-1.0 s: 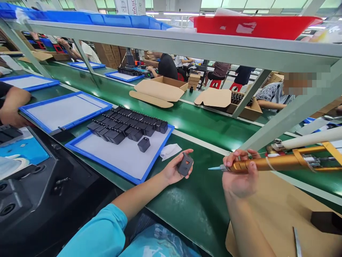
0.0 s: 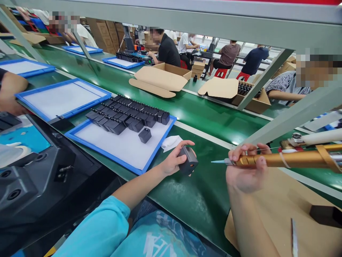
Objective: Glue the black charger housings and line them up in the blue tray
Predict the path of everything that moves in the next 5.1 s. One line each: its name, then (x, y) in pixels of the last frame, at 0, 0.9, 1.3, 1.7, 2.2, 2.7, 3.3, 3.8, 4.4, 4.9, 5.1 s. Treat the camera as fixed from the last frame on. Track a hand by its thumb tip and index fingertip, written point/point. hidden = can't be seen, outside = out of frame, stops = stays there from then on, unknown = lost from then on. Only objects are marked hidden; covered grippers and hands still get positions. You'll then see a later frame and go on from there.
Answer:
gold glue dispenser: (283, 160) (325, 174) (307, 156) stops
black charger housing: (188, 160) (194, 165) (195, 165) (197, 165) (197, 167) (198, 170) (214, 185) (207, 181) (206, 183) (208, 190) (206, 191)
black charger housing: hidden (243, 133) (243, 133) (226, 132) (140, 146) (196, 140) (196, 143) stops
left hand: (185, 156)/(193, 145) (198, 168)/(198, 158) (195, 167)/(201, 159) (198, 171)/(207, 158) (200, 174)/(206, 166) (203, 182)/(204, 157) (204, 181)/(210, 169) (208, 181)/(212, 178) (206, 179)/(207, 177) (200, 160)/(200, 156) (200, 161)/(201, 157)
right hand: (260, 157)/(260, 146) (270, 176)/(309, 179) (227, 133)/(230, 127) (231, 115)/(230, 113) (145, 153)/(132, 144) (195, 142)/(195, 131) (207, 186)/(212, 171) (203, 181)/(210, 179) (202, 187)/(208, 173) (208, 193)/(212, 185) (210, 194)/(215, 185)

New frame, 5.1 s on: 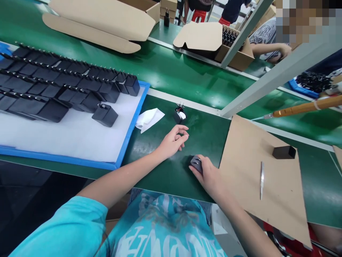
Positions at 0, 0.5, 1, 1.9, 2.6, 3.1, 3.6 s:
black charger housing: (196, 163) (196, 170) (200, 167) (192, 161) (197, 154) (197, 163) (197, 163)
left hand: (187, 135)/(187, 131) (187, 137)/(187, 131) (204, 192)/(212, 154) (199, 174)/(202, 145) (193, 161)/(198, 143) (195, 169)/(202, 153) (196, 172)/(201, 155)
right hand: (200, 166)/(203, 156) (197, 176)/(200, 165) (205, 153)/(193, 164) (187, 156)/(187, 174) (197, 153)/(197, 145) (202, 159)/(198, 151) (200, 158)/(197, 149)

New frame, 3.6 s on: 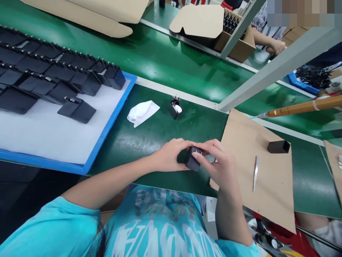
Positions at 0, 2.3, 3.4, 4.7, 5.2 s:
white tissue: (142, 112) (142, 112) (122, 166) (192, 148) (140, 190)
blue tray with white liner: hidden hidden outside (50, 131) (38, 112)
right hand: (196, 153)/(192, 144) (177, 135)/(171, 127) (134, 184)/(112, 190) (197, 142)/(188, 137) (150, 198)/(142, 197)

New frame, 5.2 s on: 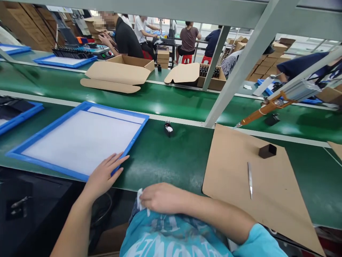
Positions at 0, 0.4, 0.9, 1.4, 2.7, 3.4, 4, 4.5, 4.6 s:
gold glue dispenser: (260, 112) (260, 112) (264, 109) (221, 113) (211, 101) (209, 100) (209, 99) (206, 98) (205, 98)
black charger housing: (168, 129) (168, 129) (168, 129) (172, 138) (177, 140) (175, 139) (174, 138) (175, 139) (177, 142)
white tissue: (141, 200) (187, 171) stops
blue tray with white liner: (83, 141) (100, 136) (85, 140) stops
left hand: (123, 168)/(129, 157) (115, 170)/(122, 160) (172, 134)/(161, 117) (174, 148)/(177, 124) (179, 143)/(177, 136) (178, 142)/(177, 134) (178, 141)/(177, 133) (179, 143)/(178, 135) (180, 145)/(179, 136)
right hand: (148, 203)/(142, 205) (207, 175)/(198, 166) (250, 116)/(264, 108) (209, 112)/(218, 101) (211, 111)/(207, 107) (211, 111)/(208, 113) (212, 111)/(207, 111) (213, 114)/(207, 107) (212, 115)/(206, 107)

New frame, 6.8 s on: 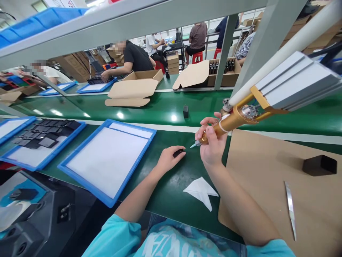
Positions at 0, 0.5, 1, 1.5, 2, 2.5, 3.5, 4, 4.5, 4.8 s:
black charger housing: (178, 153) (182, 158) (158, 160) (139, 169) (119, 146) stops
black charger housing: (185, 111) (185, 111) (185, 111) (185, 111) (185, 111) (146, 106) (174, 166) (175, 168) (176, 169) (178, 168)
left hand: (185, 153)/(186, 149) (185, 160)/(188, 149) (157, 152)/(166, 144) (138, 161)/(149, 145) (124, 147)/(119, 136) (157, 111)/(151, 107) (177, 166)/(179, 157) (178, 168)/(180, 157) (178, 169)/(184, 160) (178, 165)/(181, 159)
right hand: (208, 126)/(215, 116) (209, 125)/(214, 117) (214, 124)/(219, 122) (215, 124)/(218, 122) (215, 124)/(217, 125) (214, 124)/(215, 124) (210, 124)/(209, 127) stops

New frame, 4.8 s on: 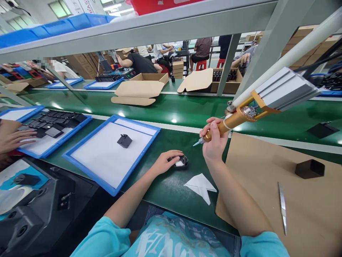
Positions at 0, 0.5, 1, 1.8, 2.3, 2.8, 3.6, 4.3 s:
black charger housing: (181, 162) (184, 143) (183, 144) (183, 145) (189, 152) (188, 149) (184, 147) hidden
left hand: (180, 161)/(183, 156) (188, 151)/(185, 143) (189, 151)/(187, 143) (186, 152)/(187, 143) (194, 157)/(193, 147) (193, 155)/(190, 146) (189, 146)/(193, 145) (192, 155)/(192, 149)
right hand: (213, 123)/(212, 125) (211, 124)/(216, 121) (213, 123)/(218, 119) (215, 127)/(216, 122) (211, 130)/(211, 126) (213, 130)/(212, 125) (217, 126)/(218, 117) (217, 125)/(217, 117)

